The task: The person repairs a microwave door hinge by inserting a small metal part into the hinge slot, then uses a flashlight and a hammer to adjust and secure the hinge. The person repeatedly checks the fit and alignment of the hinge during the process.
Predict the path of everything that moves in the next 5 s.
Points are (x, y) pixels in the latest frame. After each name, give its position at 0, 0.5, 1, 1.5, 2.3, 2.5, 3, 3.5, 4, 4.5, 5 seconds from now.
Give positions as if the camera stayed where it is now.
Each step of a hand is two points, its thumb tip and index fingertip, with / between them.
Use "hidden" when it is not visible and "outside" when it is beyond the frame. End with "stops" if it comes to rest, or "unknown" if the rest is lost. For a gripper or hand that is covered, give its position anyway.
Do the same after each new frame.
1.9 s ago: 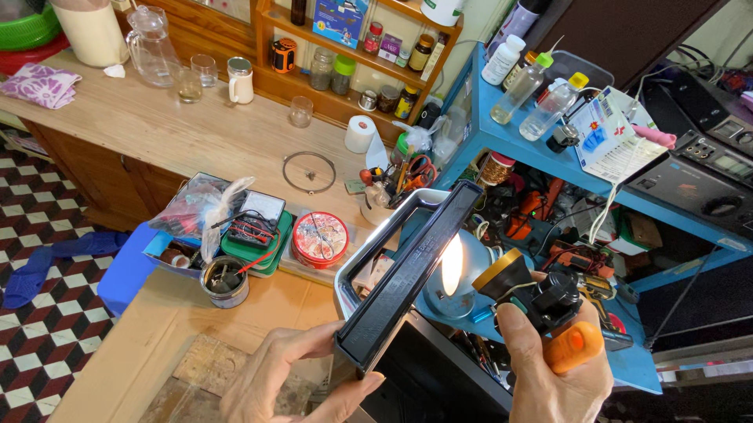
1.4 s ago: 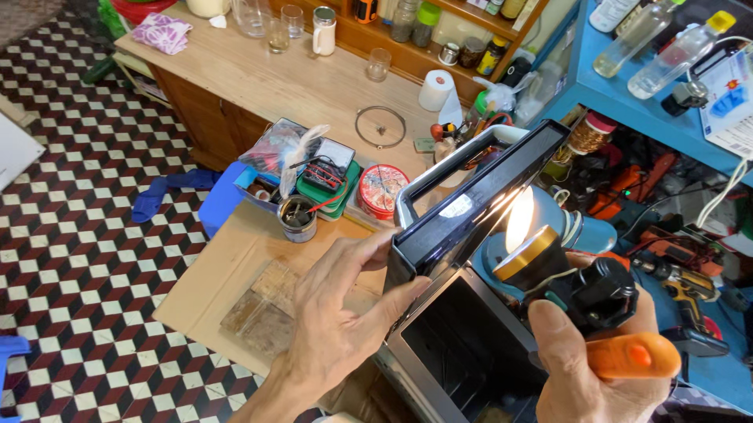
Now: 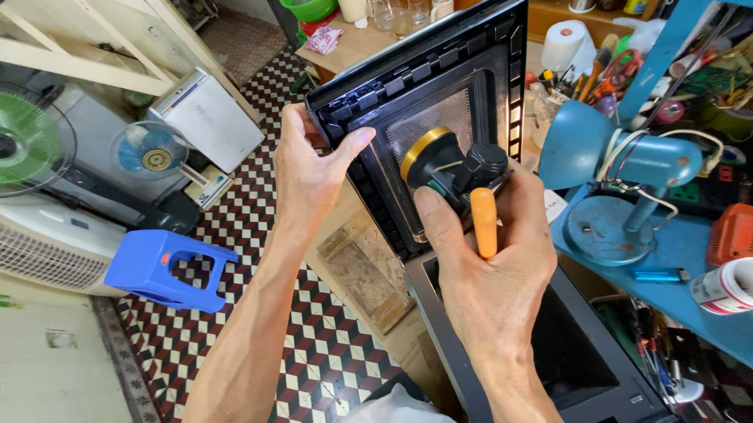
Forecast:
black microwave door: (429, 129) (416, 137) (417, 137) (419, 132) (416, 133) (410, 129) (403, 139) (401, 143) (394, 146) (404, 141) (404, 144)
black flashlight with gold rim: (453, 168) (421, 209) (405, 210) (414, 221) (423, 166) (427, 150) (417, 163) (395, 178) (392, 191) (398, 204) (392, 201)
orange-handled knife: (485, 223) (440, 267) (422, 273) (419, 296) (443, 199) (449, 173) (430, 194) (407, 225) (411, 239) (419, 263) (411, 254)
left hand: (367, 131)/(328, 114) (348, 135)/(316, 116) (345, 136)/(319, 115) (357, 134)/(308, 89) (330, 140)/(300, 84) (325, 139)/(293, 86) (295, 130)/(271, 88) (286, 138)/(258, 95) (277, 142)/(246, 101) (286, 142)/(258, 100) (284, 140)/(260, 102)
right hand: (426, 200)/(469, 173) (396, 234)/(448, 196) (378, 239)/(435, 198) (374, 252)/(450, 206) (416, 180)/(424, 184) (423, 155)/(431, 169) (410, 174)/(415, 167) (380, 200)/(405, 172) (373, 211)/(407, 180) (365, 224)/(421, 182) (367, 218)/(404, 182)

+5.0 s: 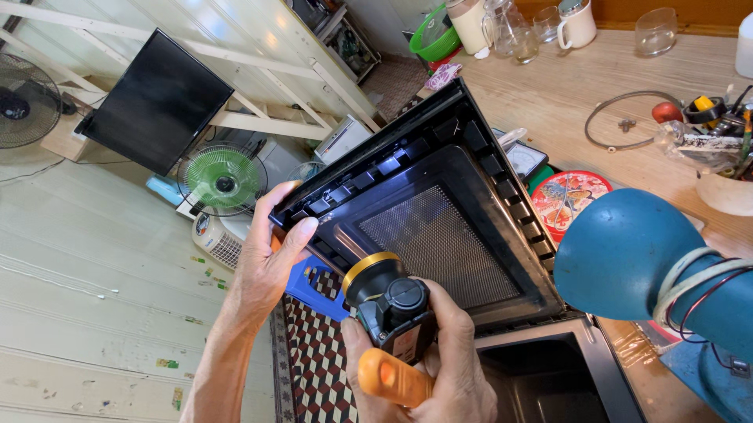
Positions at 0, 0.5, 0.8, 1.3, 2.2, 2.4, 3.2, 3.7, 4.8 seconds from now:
black microwave door: (429, 229) (431, 228) (424, 235) (426, 242) (433, 245) (433, 246) (420, 222) stops
black flashlight with gold rim: (389, 305) (384, 311) (388, 319) (389, 316) (388, 322) (382, 327) (383, 289) (357, 317) (307, 271)
orange-handled knife: (397, 380) (391, 395) (398, 403) (410, 397) (407, 407) (400, 412) (400, 363) (335, 398) (452, 318)
left hand: (308, 225)/(299, 186) (309, 226)/(299, 187) (305, 239)/(294, 200) (316, 252)/(313, 211) (323, 252)/(311, 215) (321, 255)/(305, 218) (328, 227)/(304, 183) (275, 387)/(346, 301) (318, 308)/(281, 245)
right hand: (347, 328)/(417, 280) (341, 333)/(414, 284) (348, 336)/(421, 293) (353, 346)/(421, 289) (350, 350)/(420, 295) (344, 354)/(415, 297) (349, 324)/(420, 278) (324, 364)/(370, 293) (408, 272)/(395, 268)

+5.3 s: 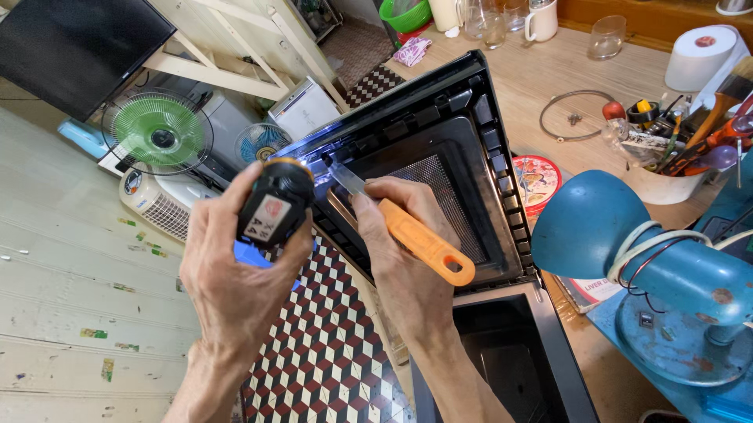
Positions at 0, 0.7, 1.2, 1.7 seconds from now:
black flashlight with gold rim: (274, 206) (317, 113) (335, 107) (348, 105)
orange-handled knife: (406, 229) (397, 238) (399, 244) (404, 237)
left hand: (306, 219)/(255, 163) (340, 131)/(304, 87) (354, 128)/(315, 80) (363, 131)/(326, 84)
right hand: (363, 203)/(367, 191) (359, 210)/(363, 199) (362, 218)/(359, 201) (363, 217)/(360, 203)

